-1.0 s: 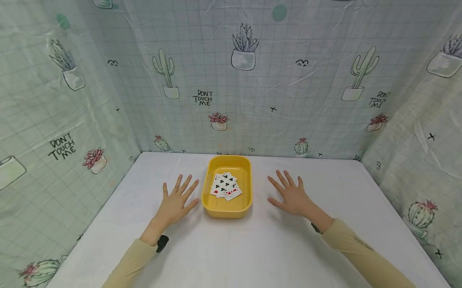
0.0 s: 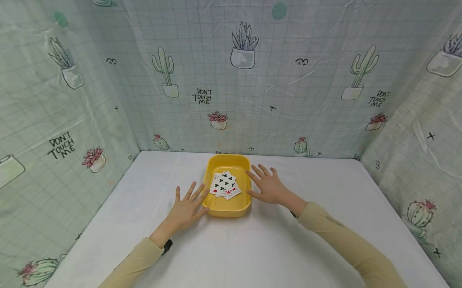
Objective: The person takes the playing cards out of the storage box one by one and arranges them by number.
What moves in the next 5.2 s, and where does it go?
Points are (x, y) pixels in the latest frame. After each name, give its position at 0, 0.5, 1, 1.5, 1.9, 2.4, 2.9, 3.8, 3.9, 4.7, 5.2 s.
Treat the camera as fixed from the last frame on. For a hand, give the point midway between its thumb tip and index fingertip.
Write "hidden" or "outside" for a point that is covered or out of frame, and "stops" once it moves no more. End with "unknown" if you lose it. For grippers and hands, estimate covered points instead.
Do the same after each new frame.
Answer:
six of clubs playing card: (224, 182) (224, 182) (224, 182) (224, 182) (224, 182) (224, 182) (223, 184) (226, 182) (226, 182) (231, 177) (239, 176)
right hand: (245, 181) (235, 178) (226, 178) (219, 181) (218, 184) unknown

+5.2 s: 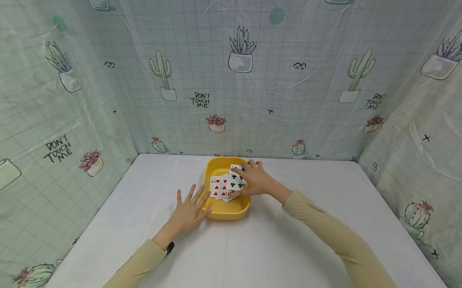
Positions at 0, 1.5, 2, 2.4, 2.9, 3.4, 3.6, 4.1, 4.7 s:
six of clubs playing card: (237, 178) (264, 177) (264, 179) (263, 181) stops
right hand: (234, 181) (262, 178) stops

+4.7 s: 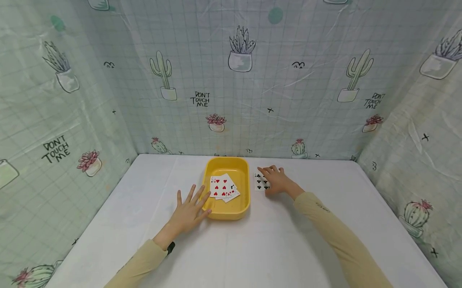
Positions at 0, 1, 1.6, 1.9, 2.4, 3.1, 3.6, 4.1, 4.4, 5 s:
right hand: (260, 179) (242, 167) (227, 166) (219, 167) (214, 177) (217, 183) stops

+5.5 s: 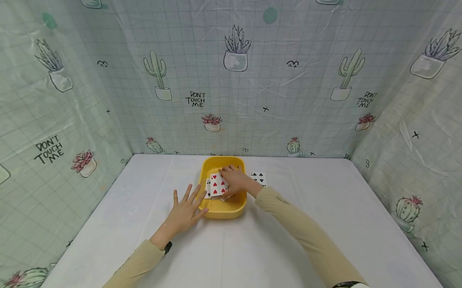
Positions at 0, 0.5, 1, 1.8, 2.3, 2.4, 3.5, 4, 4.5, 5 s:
six of hearts playing card: (219, 184) (224, 179) (233, 180) (252, 175) (263, 174) (264, 174) (279, 178) stops
right hand: (218, 184) (223, 179) (233, 181) (252, 176) (263, 175) (265, 174) (279, 177) (278, 179) stops

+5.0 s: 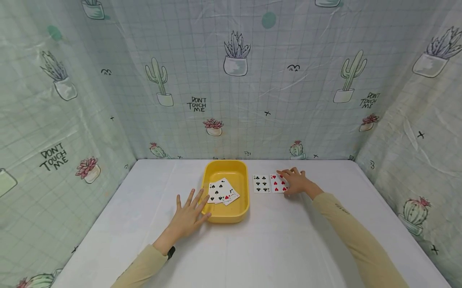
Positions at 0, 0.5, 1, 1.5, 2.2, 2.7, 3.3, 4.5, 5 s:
right hand: (279, 183) (280, 183) (277, 180) (267, 177) (251, 176) (236, 180) (220, 186) (217, 194) (217, 194)

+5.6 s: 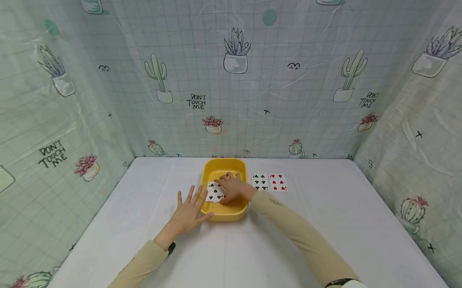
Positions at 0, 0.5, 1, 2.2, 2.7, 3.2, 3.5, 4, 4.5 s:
five of spades playing card: (216, 191) (216, 192) (217, 192) (232, 182) (244, 184) (253, 189) (259, 194) (263, 203) (264, 206)
right hand: (215, 192) (215, 192) (215, 191) (232, 183) (245, 185) (255, 191) (261, 195) (264, 203) (264, 206)

